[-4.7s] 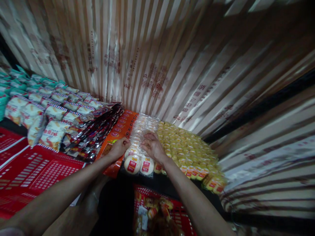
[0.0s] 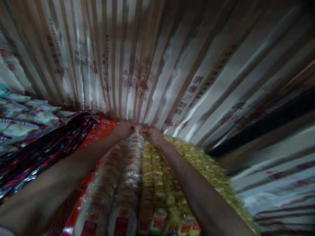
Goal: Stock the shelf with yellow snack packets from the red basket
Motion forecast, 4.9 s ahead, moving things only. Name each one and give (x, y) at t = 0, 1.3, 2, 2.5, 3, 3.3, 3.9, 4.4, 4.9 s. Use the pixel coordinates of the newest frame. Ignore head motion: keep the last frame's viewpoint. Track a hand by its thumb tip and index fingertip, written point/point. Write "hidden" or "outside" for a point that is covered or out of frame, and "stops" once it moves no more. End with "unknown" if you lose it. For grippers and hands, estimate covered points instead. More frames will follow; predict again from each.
left hand: (133, 129)/(134, 130) (132, 131)/(131, 132) (130, 136)/(130, 136) (129, 140)/(128, 141) (128, 139)/(128, 140) (128, 139)/(127, 141) (126, 143)/(126, 144) stops
right hand: (141, 134)/(139, 135) (141, 138)/(141, 139) (138, 144)/(139, 144) (140, 141)/(141, 142) (136, 148)/(135, 148) (137, 148)/(136, 149) (138, 144)/(137, 143) (135, 153)/(134, 154) (137, 153)/(133, 155)

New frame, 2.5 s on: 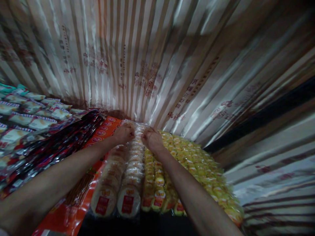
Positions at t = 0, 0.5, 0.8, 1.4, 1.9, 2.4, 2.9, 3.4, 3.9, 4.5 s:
left hand: (134, 136)/(133, 137) (132, 135)/(132, 136) (132, 135)/(132, 136) (131, 138)/(131, 139) (130, 139)/(130, 141) (130, 140)/(131, 141) (130, 144)/(130, 144) (130, 144)/(130, 145) (131, 148)/(131, 149) (131, 147)/(130, 148)
right hand: (143, 136)/(144, 137) (140, 142)/(139, 142) (141, 142)/(140, 143) (142, 139)/(141, 138) (139, 146)/(138, 147) (141, 147)/(137, 148) (140, 144)/(139, 143) (138, 150)/(137, 151) (139, 147)/(139, 147) (137, 156)/(137, 158)

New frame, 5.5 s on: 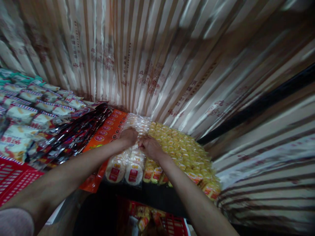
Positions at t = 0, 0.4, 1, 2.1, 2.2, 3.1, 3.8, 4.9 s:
row of clear-wrapped round rice crackers: (120, 156) (120, 156) (120, 156) (120, 156) (120, 156) (125, 140) (127, 143) (129, 146)
row of clear-wrapped round rice crackers: (137, 152) (137, 152) (137, 153) (137, 154) (137, 153) (137, 148) (138, 147) (142, 142)
left hand: (135, 139)/(135, 139) (139, 144)/(138, 142) (139, 145)/(137, 145) (136, 148)/(135, 148) (136, 147)/(136, 148) (121, 178)/(125, 164) (101, 151)/(110, 144) unknown
right hand: (141, 147)/(140, 148) (142, 143)/(141, 143) (139, 153)/(139, 156) (138, 161)/(138, 162) (138, 160)/(139, 161) (135, 166)/(132, 160) (118, 171)/(126, 157) (123, 170)/(131, 155)

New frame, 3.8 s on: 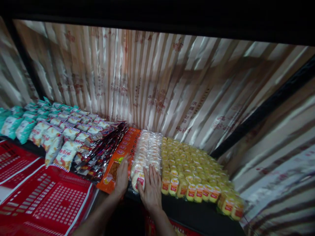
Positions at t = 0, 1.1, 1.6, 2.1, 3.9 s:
row of clear-wrapped round rice crackers: (154, 159) (157, 154) (157, 153) (156, 154) (157, 159)

